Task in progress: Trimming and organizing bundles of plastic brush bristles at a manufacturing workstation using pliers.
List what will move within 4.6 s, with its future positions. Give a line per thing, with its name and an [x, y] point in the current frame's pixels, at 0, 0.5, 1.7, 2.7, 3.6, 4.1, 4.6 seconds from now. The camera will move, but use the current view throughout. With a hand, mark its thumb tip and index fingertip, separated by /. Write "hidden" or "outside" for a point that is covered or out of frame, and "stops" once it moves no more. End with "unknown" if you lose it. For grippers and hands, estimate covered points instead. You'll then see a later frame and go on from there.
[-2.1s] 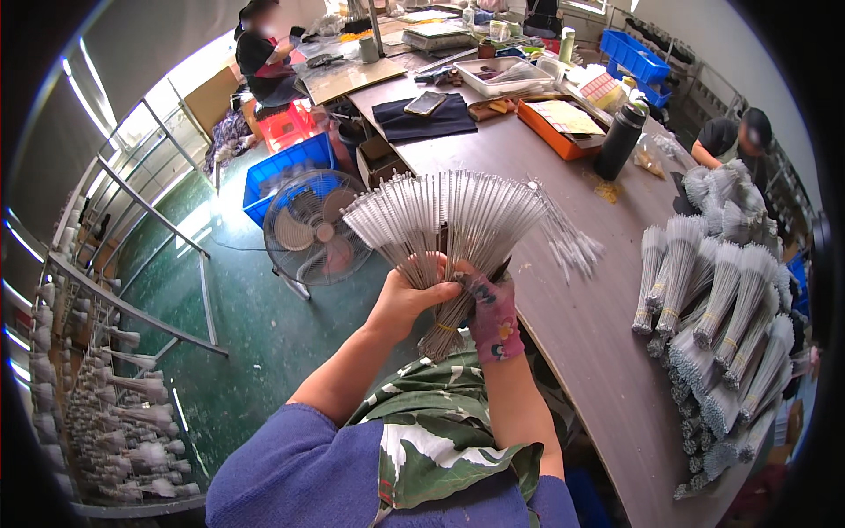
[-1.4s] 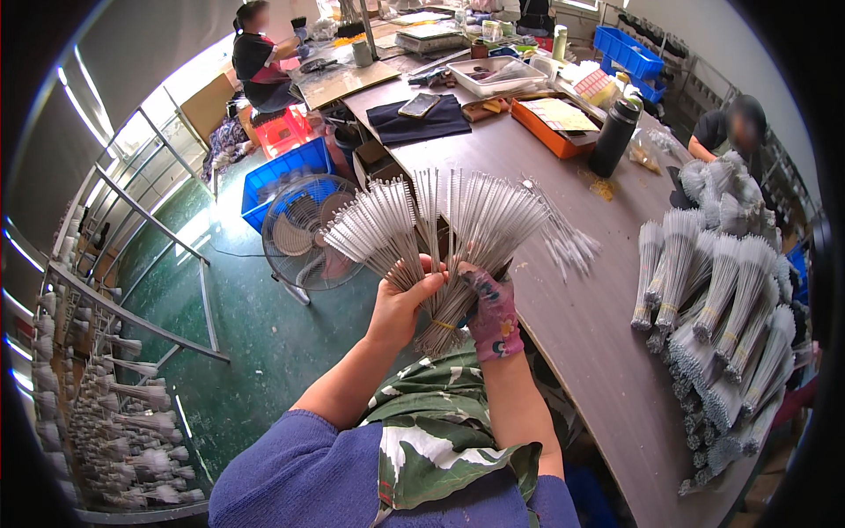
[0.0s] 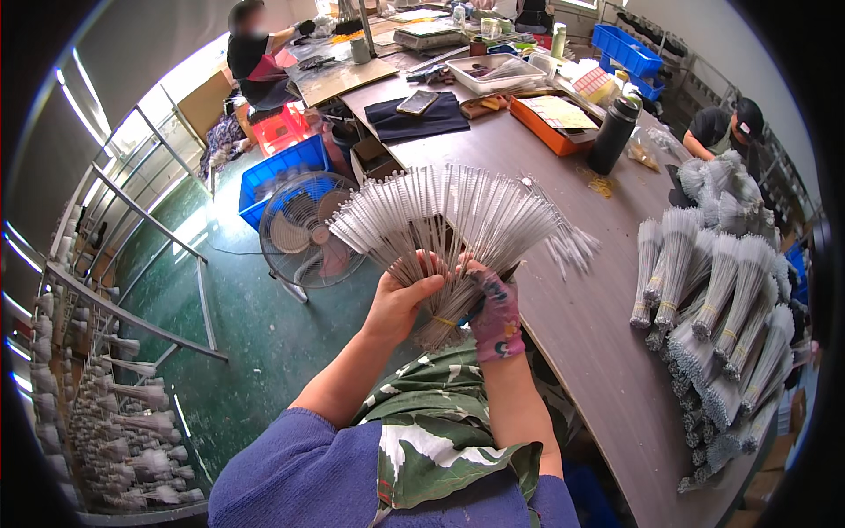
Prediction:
banded bundle of white wire brushes: [444, 238] [464, 239] [471, 242] [523, 292] [509, 281] [505, 280] [518, 294]
small blue-handled pliers: [507, 273] hidden [484, 309] [525, 382] [514, 292] [515, 290] [514, 376]
left hand: [436, 280]/[435, 260] [448, 287]/[444, 240] [437, 274]/[445, 258] [492, 292]/[499, 286] [496, 299]/[504, 292] [498, 300]/[504, 290] [479, 290]/[493, 286]
right hand: [472, 265]/[478, 250] [463, 266]/[469, 248] [485, 262]/[484, 249] [532, 351]/[527, 343] [521, 267]/[513, 279] [521, 267]/[513, 275] [517, 345]/[514, 342]

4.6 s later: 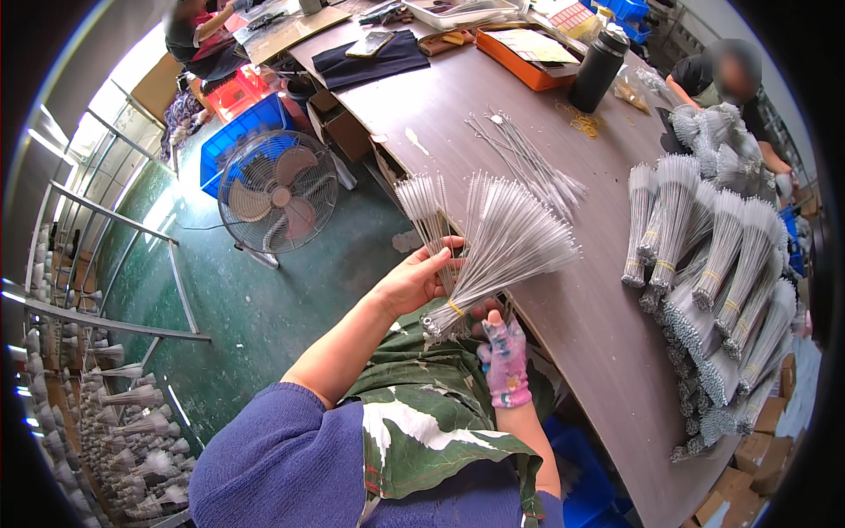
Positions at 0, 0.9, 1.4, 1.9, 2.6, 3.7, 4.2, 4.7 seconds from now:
banded bundle of white wire brushes: [491, 251] [511, 248] [475, 197] [465, 196] [460, 199] [507, 254] [518, 248] [526, 242]
small blue-handled pliers: [491, 346] [475, 337] [458, 304] [453, 306] [452, 309] [523, 348] [473, 279] [482, 274]
left hand: [445, 249]/[462, 242] [468, 255]/[477, 247] [415, 217]/[426, 201] [401, 221]/[413, 206] [406, 226]/[415, 208] [475, 264]/[465, 262] [462, 263]/[468, 266] [489, 286]/[480, 261]
right hand: [493, 311]/[489, 305] [484, 296]/[493, 284] [457, 257]/[470, 235] [453, 260]/[463, 237] [453, 262]/[463, 241] [535, 328]/[517, 319] [476, 248]/[459, 259] [482, 239]/[469, 255]

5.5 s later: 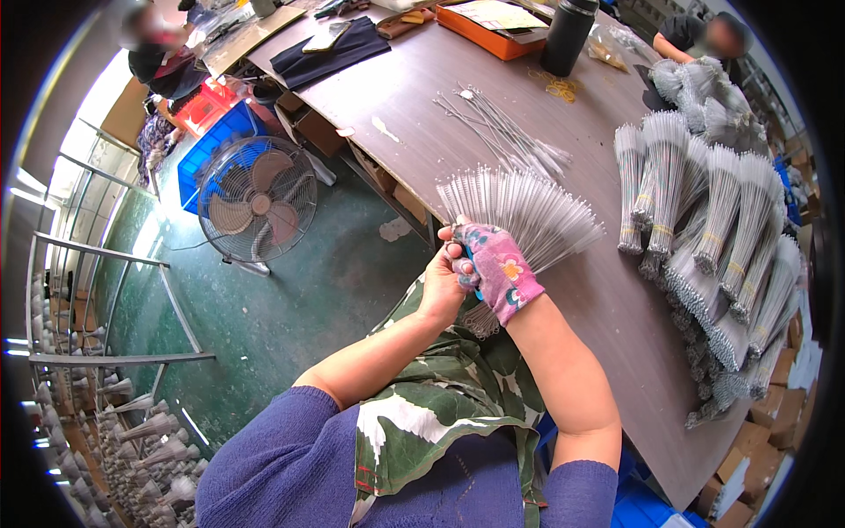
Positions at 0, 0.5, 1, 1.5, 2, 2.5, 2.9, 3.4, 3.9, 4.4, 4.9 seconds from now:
banded bundle of white wire brushes: [512, 220] [503, 236] [514, 218] [516, 220] [514, 237] [517, 233] [480, 181] [451, 184] [405, 201] [403, 212] [375, 214]
small blue-handled pliers: [467, 256] [519, 339] [471, 250] [467, 250] [526, 324] [486, 326] [473, 300] [460, 299] [439, 313] [438, 314] [425, 311]
left hand: [478, 260]/[464, 248] [477, 250]/[467, 248] [477, 264]/[468, 233] [479, 266]/[468, 249] [484, 252]/[481, 253] [491, 264]/[486, 244] [446, 221]/[448, 217] [425, 223]/[420, 226] [404, 244]/[408, 234] [400, 246]/[402, 239] [377, 246]/[374, 240]
right hand: [461, 221]/[448, 236] [533, 302]/[500, 317] [463, 218]/[459, 243] [464, 216]/[456, 241] [513, 308]/[519, 305] [496, 279]/[486, 269] [467, 238]/[479, 219] [456, 239]/[473, 220] [418, 257]/[431, 233] [413, 260]/[427, 233] [399, 265]/[409, 234]

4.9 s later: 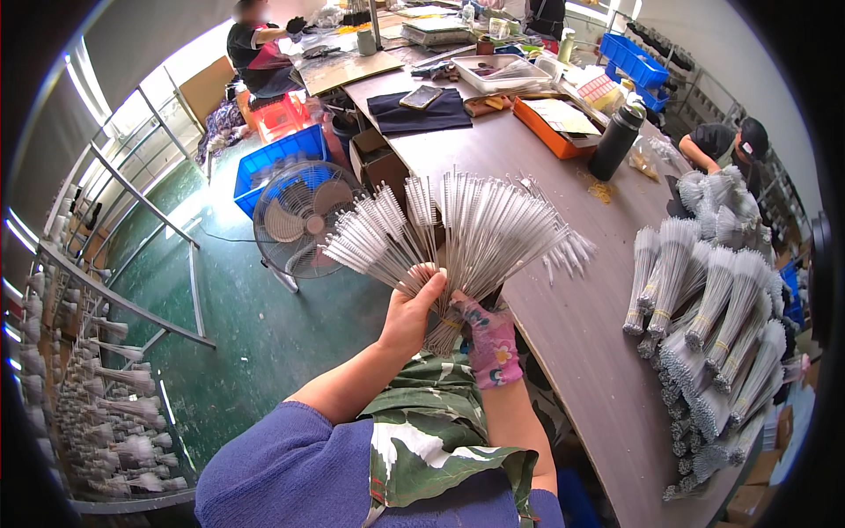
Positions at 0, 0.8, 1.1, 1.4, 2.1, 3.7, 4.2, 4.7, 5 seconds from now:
banded bundle of white wire brushes: [446, 253] [441, 246] [446, 248] [444, 248] [463, 256] [503, 295] stops
small blue-handled pliers: [465, 341] [465, 337] [463, 339] [464, 337] [468, 346] [521, 305] [554, 250] [542, 236] [549, 238]
left hand: [441, 278]/[440, 274] [435, 273]/[438, 266] [440, 275]/[436, 272] [442, 274]/[434, 274] [451, 276]/[449, 274] [500, 318]/[500, 309] [500, 315]/[497, 313] [489, 297]/[500, 297] [487, 295]/[493, 296]
right hand: [456, 297]/[465, 278] [462, 293]/[468, 279] [459, 296]/[466, 282] [463, 293]/[466, 282] [470, 303]/[478, 291] [525, 282]/[510, 303] [544, 237]/[539, 235] [527, 241]/[532, 235] [535, 242]/[535, 230]

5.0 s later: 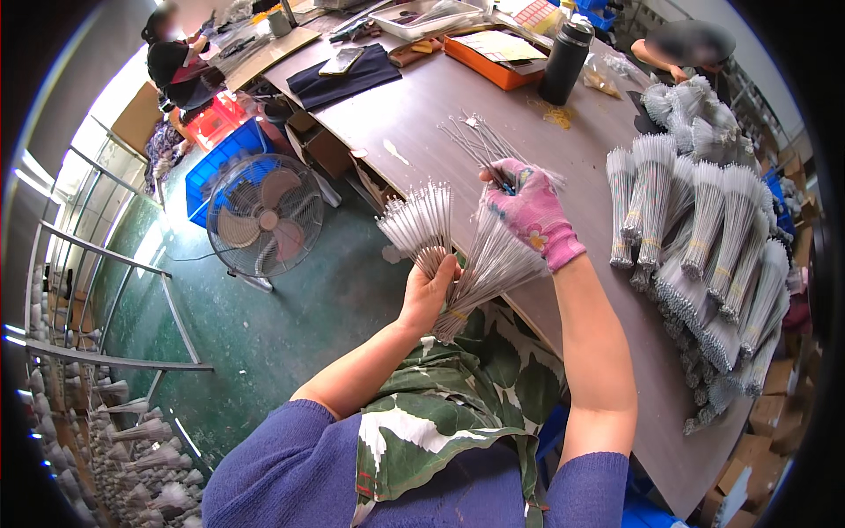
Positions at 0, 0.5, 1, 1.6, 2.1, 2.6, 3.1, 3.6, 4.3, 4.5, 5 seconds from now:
banded bundle of white wire brushes: [465, 257] [461, 252] [463, 253] [463, 252] [460, 250] [469, 241] [453, 234] [460, 230] [463, 225] [460, 228] [431, 218]
small blue-handled pliers: [504, 182] [527, 194] [525, 195] [547, 208] [547, 282] [459, 325] [465, 307] [469, 312] [480, 309] [471, 311] [459, 304]
single thin wire brush: hidden [485, 158] [499, 159] [516, 165] hidden hidden hidden hidden hidden hidden hidden
left hand: [449, 258]/[457, 257] [444, 256]/[455, 259] [466, 275]/[467, 265] [466, 270]/[456, 266] [459, 265]/[454, 258] [458, 260]/[465, 253] [434, 257]/[441, 245] [431, 262]/[443, 248] [436, 269]/[448, 246] [428, 269]/[442, 245] [425, 266]/[432, 247]
right hand: [489, 190]/[486, 176] [499, 199]/[504, 181] [502, 202]/[507, 188] [521, 210]/[524, 193] [524, 270]/[523, 272] [463, 283]/[458, 278] [454, 272]/[461, 255] [461, 270]/[473, 255] [475, 264]/[485, 255] [465, 266]/[479, 252] [442, 261]/[452, 244]

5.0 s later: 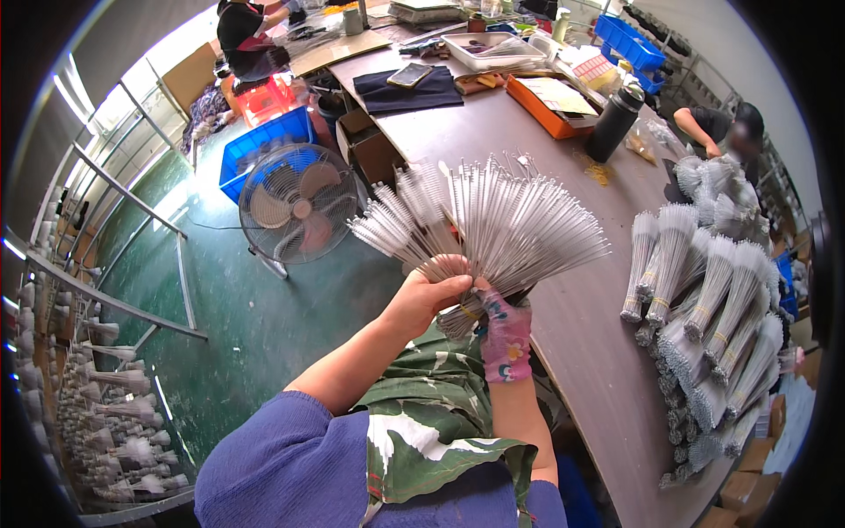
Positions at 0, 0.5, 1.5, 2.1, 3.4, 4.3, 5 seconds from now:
small blue-handled pliers: [486, 323] [513, 292] [478, 332] [506, 306] [505, 302] stops
left hand: [464, 282]/[473, 267] [463, 271]/[466, 262] [465, 277]/[467, 269] [466, 278]/[466, 270] [456, 268]/[460, 262] [464, 276]/[470, 265] [457, 267]/[444, 265]

